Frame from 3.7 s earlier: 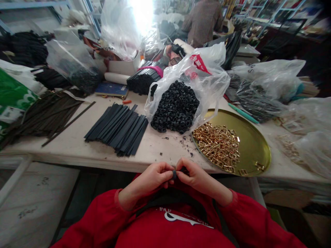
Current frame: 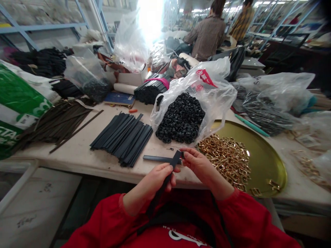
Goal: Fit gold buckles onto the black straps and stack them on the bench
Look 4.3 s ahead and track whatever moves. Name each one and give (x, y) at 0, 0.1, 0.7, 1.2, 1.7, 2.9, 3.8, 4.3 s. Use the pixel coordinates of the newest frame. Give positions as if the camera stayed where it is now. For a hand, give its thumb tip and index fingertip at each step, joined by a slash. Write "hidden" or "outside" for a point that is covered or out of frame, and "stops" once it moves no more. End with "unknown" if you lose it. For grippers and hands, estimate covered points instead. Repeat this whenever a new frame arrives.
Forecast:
black strap: (169, 174) (170, 169) (181, 175) (174, 162) (180, 158) (175, 169) (182, 172) (182, 173)
gold buckle: hidden hidden hidden hidden (205, 154) (183, 166) (175, 176) (175, 177)
small black loop: (182, 154) (184, 156) (177, 175) hidden hidden hidden hidden hidden
left hand: (174, 165)/(178, 172) (173, 164)/(177, 171) (178, 182)/(180, 188) (174, 166)/(176, 172) (182, 162)/(181, 169) (172, 174)/(172, 181) (180, 179)/(175, 183) (179, 182)/(174, 187)
right hand: (184, 153)/(182, 150) (187, 156)/(184, 153) (180, 178)/(180, 174) (208, 151)/(206, 153) (205, 155)/(203, 156) (185, 168)/(186, 164) (181, 173)/(182, 177) (178, 178)/(181, 180)

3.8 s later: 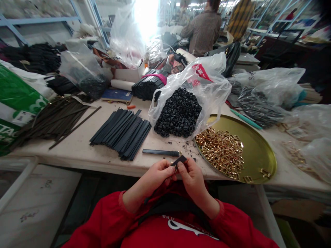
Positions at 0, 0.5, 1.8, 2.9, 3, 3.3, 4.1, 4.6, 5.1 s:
black strap: (179, 162) (180, 163) (172, 148) (169, 163) (170, 163) (174, 164) (175, 170) (174, 166) (153, 157)
gold buckle: (173, 165) (173, 167) hidden (176, 164) (176, 164) (184, 158) (185, 167) (184, 166) hidden
left hand: (177, 167)/(173, 172) (177, 170)/(172, 176) (172, 149)/(173, 154) (174, 163)/(168, 159) (174, 165)/(168, 162) (176, 167)/(175, 164) (177, 173)/(175, 165) (174, 170)/(174, 175) (145, 139)/(144, 140)
right hand: (179, 162)/(179, 166) (176, 168)/(178, 169) (180, 141)/(181, 146) (177, 162)/(175, 163) (176, 166)/(177, 167) (178, 158)/(183, 161) (179, 165)/(178, 167) (178, 163)/(173, 160) (169, 152)/(168, 150)

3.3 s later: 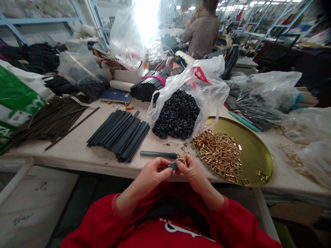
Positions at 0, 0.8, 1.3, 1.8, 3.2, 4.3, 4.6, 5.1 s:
black strap: (171, 167) (173, 173) (172, 169) (151, 160) (153, 152) stops
black strap: hidden hidden hidden (138, 131) (161, 176) (175, 161) (178, 159) (173, 153)
gold buckle: (182, 161) (183, 170) (182, 169) hidden (171, 144) stops
small black loop: hidden hidden hidden hidden (190, 134) (173, 161) hidden hidden
left hand: (173, 170)/(172, 167) (174, 176)/(173, 168) (171, 173)/(171, 177) (143, 141)/(142, 142) (168, 159)/(173, 158) (171, 164)/(172, 166) (173, 162)/(175, 158) (171, 157)/(171, 164)
right hand: (175, 161)/(181, 164) (177, 167)/(176, 170) (176, 166)/(171, 162) (167, 154)/(166, 152) (190, 136)/(189, 132) (177, 158)/(174, 160) (181, 159)/(179, 172) (202, 143)/(202, 145)

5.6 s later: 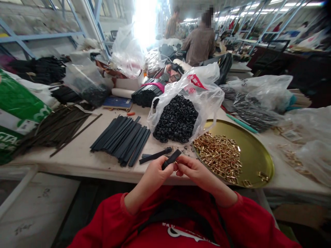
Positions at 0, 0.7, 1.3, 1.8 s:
black strap: (171, 160) (169, 169) (176, 167) (173, 162)
gold buckle: (176, 162) (173, 164) (170, 169) (166, 162)
left hand: (173, 165)/(174, 168) (171, 172)/(174, 176) (174, 170)/(172, 175) (174, 167)/(170, 165)
right hand: (176, 169)/(170, 165) (174, 166)/(172, 164) (177, 168)/(176, 172) (175, 164)/(174, 172)

